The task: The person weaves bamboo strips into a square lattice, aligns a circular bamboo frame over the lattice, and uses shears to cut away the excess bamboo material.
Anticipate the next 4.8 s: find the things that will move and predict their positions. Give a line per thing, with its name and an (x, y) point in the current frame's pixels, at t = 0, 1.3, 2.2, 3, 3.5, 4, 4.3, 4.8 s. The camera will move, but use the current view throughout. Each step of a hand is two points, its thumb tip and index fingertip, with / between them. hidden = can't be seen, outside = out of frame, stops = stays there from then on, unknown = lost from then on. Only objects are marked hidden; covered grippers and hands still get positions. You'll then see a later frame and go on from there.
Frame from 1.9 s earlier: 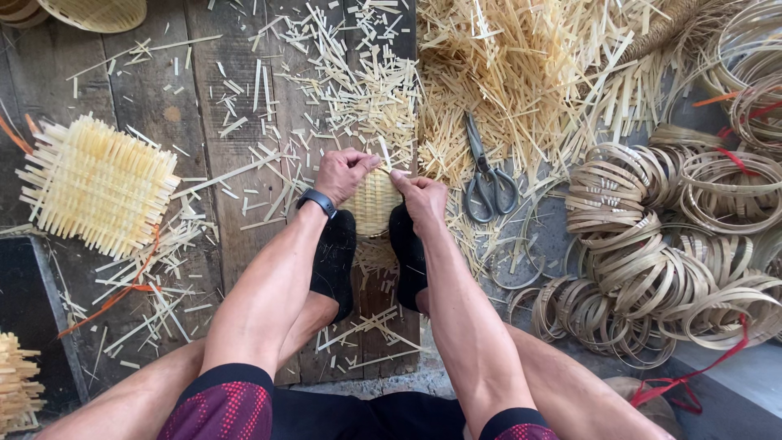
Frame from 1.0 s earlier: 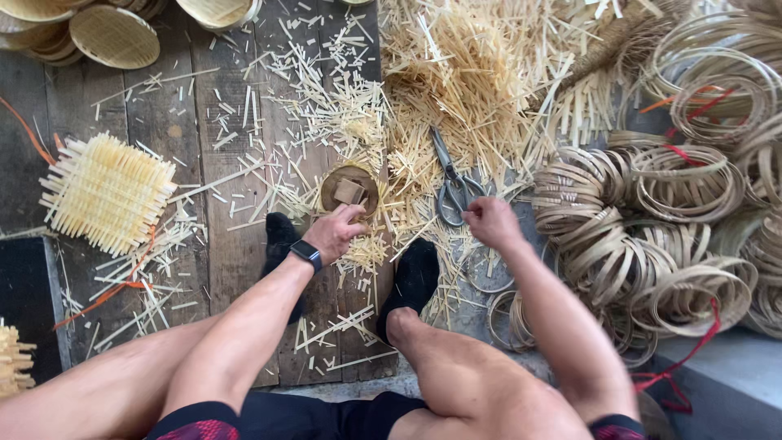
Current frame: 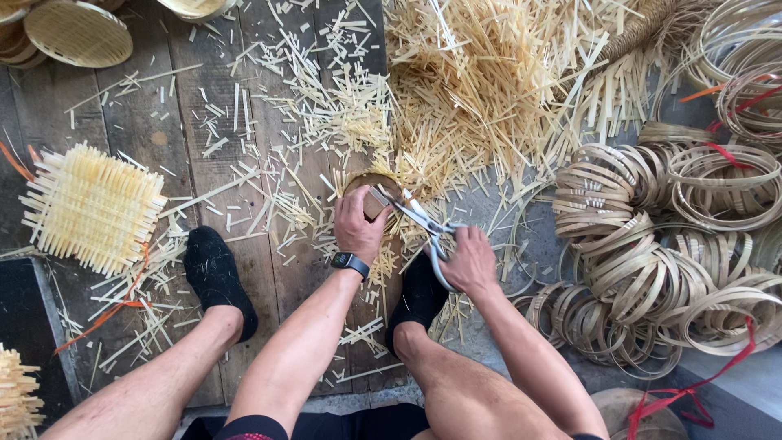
large metal shears: (422, 222) (430, 204) (433, 203) (429, 201) (428, 201) (431, 199) (413, 198) (464, 175)
round wooden mold with block handle: (373, 199) (375, 203) (373, 208) (368, 211) (366, 208) (366, 209) (367, 212) (370, 217)
small round woven bamboo dish with rim: (374, 192) (376, 198) (374, 204) (368, 206) (367, 204) (366, 206) (366, 209) (371, 214)
left hand: (390, 210)/(364, 186) (373, 221)/(377, 182) (361, 223)/(384, 204) (358, 218)/(375, 201) (376, 237)/(372, 200) (371, 231)/(369, 203) (372, 227)/(377, 204) (353, 203)/(345, 191)
right hand: (428, 249)/(462, 238) (455, 211)/(468, 210) (448, 208)/(467, 202) (458, 206)/(471, 208) (452, 206)/(466, 204) (446, 212)/(468, 205) (440, 212)/(457, 197) (435, 208)/(445, 197)

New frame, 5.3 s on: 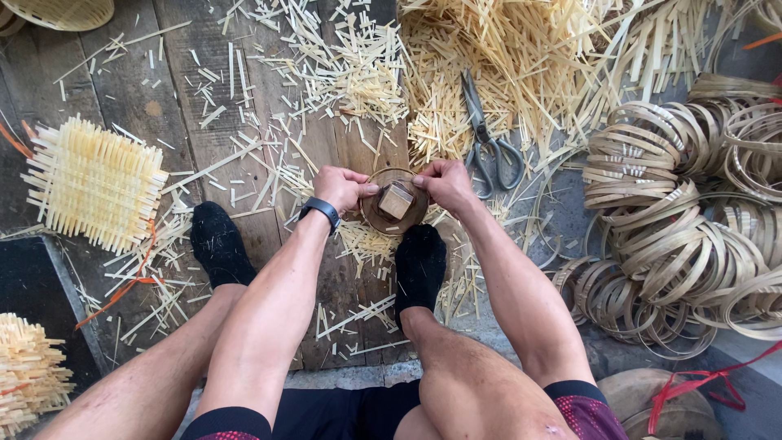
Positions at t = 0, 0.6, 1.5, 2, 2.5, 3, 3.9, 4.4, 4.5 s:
round wooden mold with block handle: (395, 202) (387, 196) (394, 200) (440, 198) (363, 196) (368, 187) hidden hidden hidden
small round woven bamboo dish with rim: (395, 198) (385, 200) (355, 198) outside outside stops
woven bamboo lattice: (96, 183) (96, 183) (96, 183) (96, 183) (96, 183) (90, 169) (361, 182) stops
left hand: (375, 189)/(364, 181) (366, 201)/(372, 201) (342, 159)/(353, 175) (308, 4)/outside (350, 179)/(343, 169) (152, 194)/(144, 194) (343, 209)/(319, 183) (330, 186)/(321, 173) (315, 178)/(303, 165)
right hand: (414, 177)/(419, 181) (411, 197)/(414, 204) (410, 196)/(405, 200) (460, 197)/(449, 202) (385, 183)/(380, 194) (400, 193)/(395, 203) (388, 184)/(391, 178) (420, 180)/(429, 170) (469, 191)/(483, 182)

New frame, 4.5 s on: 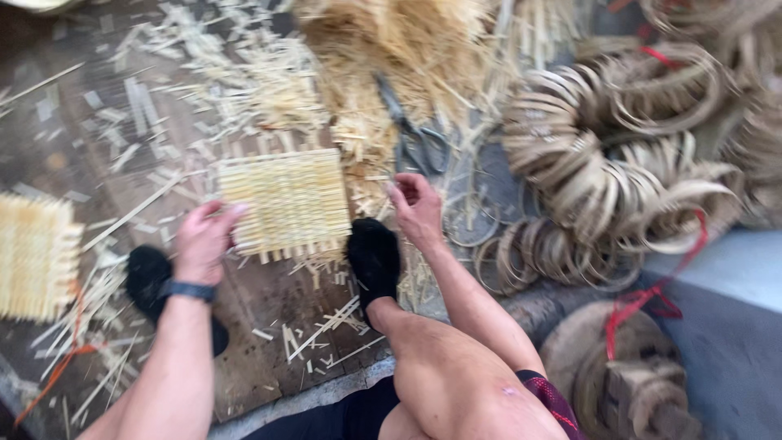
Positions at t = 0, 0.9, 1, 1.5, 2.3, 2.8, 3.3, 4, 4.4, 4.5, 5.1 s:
woven bamboo lattice: (285, 203) (295, 179) stops
thin circular bamboo frame: hidden (475, 159) (396, 182) (298, 289) (253, 222) (266, 222) (278, 201) (292, 188) (294, 186) (295, 184) (305, 182)
left hand: (238, 212)/(223, 203) (294, 183)/(283, 163) (374, 206)/(373, 177) (174, 155)/(223, 241) (174, 160)/(195, 188) (200, 160)/(193, 195) (207, 146)/(218, 173) (257, 184)/(253, 185) (261, 188)/(255, 188) (264, 184)/(256, 180) (275, 183)/(264, 180)
right hand: (389, 189)/(399, 179) (463, 186)/(461, 173) (441, 185)/(434, 166) (247, 237)/(252, 215) (276, 146)/(262, 171) (285, 136)/(323, 180) (299, 129)/(306, 170) (324, 172)/(326, 161) (326, 175)/(328, 165) (326, 168)/(327, 161) (333, 164)/(335, 160)

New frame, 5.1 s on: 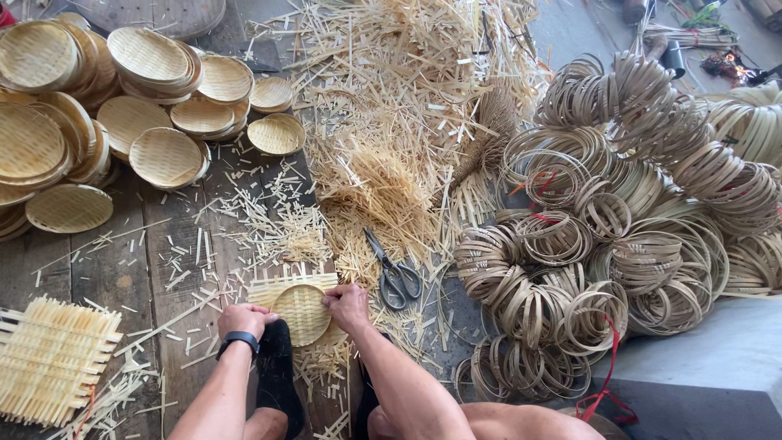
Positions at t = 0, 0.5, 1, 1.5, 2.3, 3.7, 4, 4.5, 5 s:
large metal shears: (391, 271) (391, 271) (391, 271) (391, 271) (391, 271) (378, 307) (376, 330) (343, 319) (353, 316)
left hand: (274, 317)/(265, 315) (271, 313)/(262, 314) (288, 290)/(285, 284) (303, 277)/(307, 278) (308, 287)/(304, 276) (308, 318)/(307, 292) (306, 316)/(291, 294) (308, 322)/(291, 299) (287, 328)/(305, 304)
right hand: (325, 298)/(327, 295) (324, 299)/(327, 293) (309, 318)/(313, 339) (302, 332)/(306, 349) (332, 272)/(336, 286) (384, 331)/(387, 322) (376, 340)/(393, 327) (365, 319)/(375, 312) (369, 309)/(378, 307)

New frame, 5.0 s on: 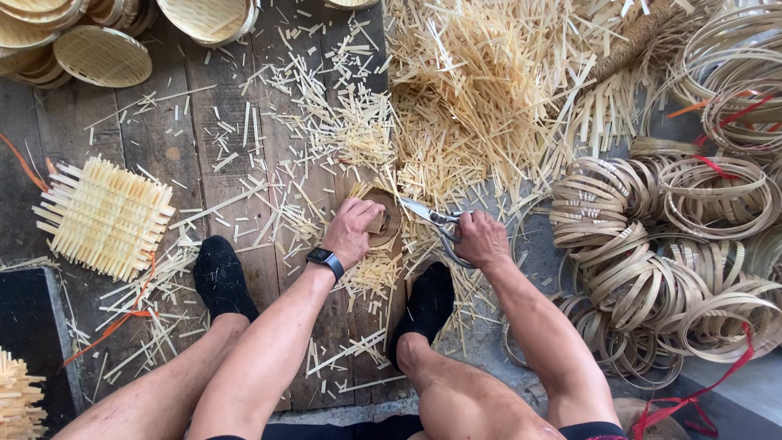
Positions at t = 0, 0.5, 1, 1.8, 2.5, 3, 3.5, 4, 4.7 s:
large metal shears: (434, 220) (434, 217) (433, 217) (425, 220) (416, 211) (424, 211) (422, 213) (485, 187) (488, 190)
round wooden mold with block handle: (376, 216) (362, 215) (359, 210) (366, 218) (373, 222) (369, 219) (371, 222) (376, 221) (389, 226)
woven bamboo lattice: (374, 208) (361, 205) (360, 204) (368, 210) (373, 216) (369, 217) (370, 219) (377, 221) (391, 229)
left hand: (358, 227)/(380, 206) (376, 227)/(363, 197) (376, 221)/(348, 200) (374, 237)/(372, 205) (377, 237)/(382, 208) (372, 238)/(388, 219) (363, 239)/(383, 236) (364, 202)/(353, 191) (363, 211)/(365, 216)
right hand: (451, 225)/(463, 224) (446, 230)/(466, 222) (445, 232)/(466, 222) (449, 225)/(458, 223) (445, 227)/(457, 216) (455, 215)/(464, 214) (450, 222)/(460, 218) (449, 212)/(463, 197) (412, 225)/(411, 230)

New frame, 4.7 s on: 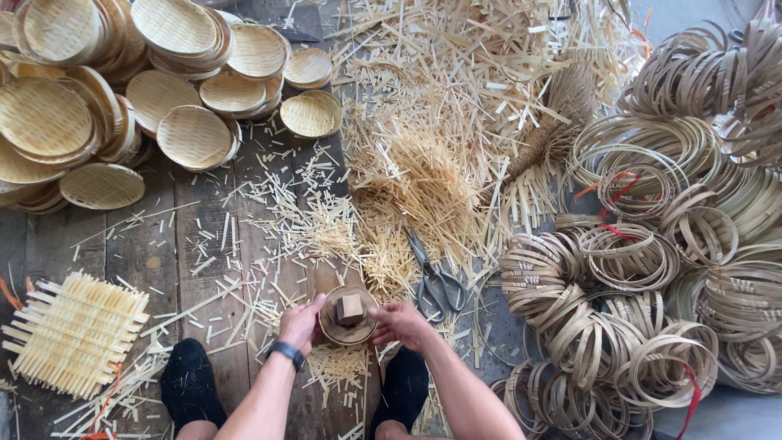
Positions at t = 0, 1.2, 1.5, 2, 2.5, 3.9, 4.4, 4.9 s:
round wooden mold with block handle: (349, 314) (355, 313) (376, 303) (354, 303) (332, 300) (332, 290) stops
woven bamboo lattice: (349, 317) (328, 318) (252, 252) outside stops
thin circular bamboo frame: (349, 317) (328, 318) (252, 252) outside stops
woven bamboo lattice: (77, 334) (77, 334) (77, 334) (77, 334) (77, 334) (95, 320) (101, 325) (108, 324)
left hand: (323, 303)/(326, 307) (320, 290)/(329, 299) (229, 227)/(232, 244) (341, 289)/(352, 302) (164, 305)/(132, 279) (130, 342)/(129, 335) (107, 343)/(93, 349) (104, 350)/(80, 361)
right hand: (371, 310)/(370, 316) (371, 303)/(369, 308) (400, 296)/(393, 302) (384, 293)/(367, 295) (358, 307)/(352, 307) (391, 324)/(392, 321) (386, 327)/(388, 320) (384, 324)/(388, 321)

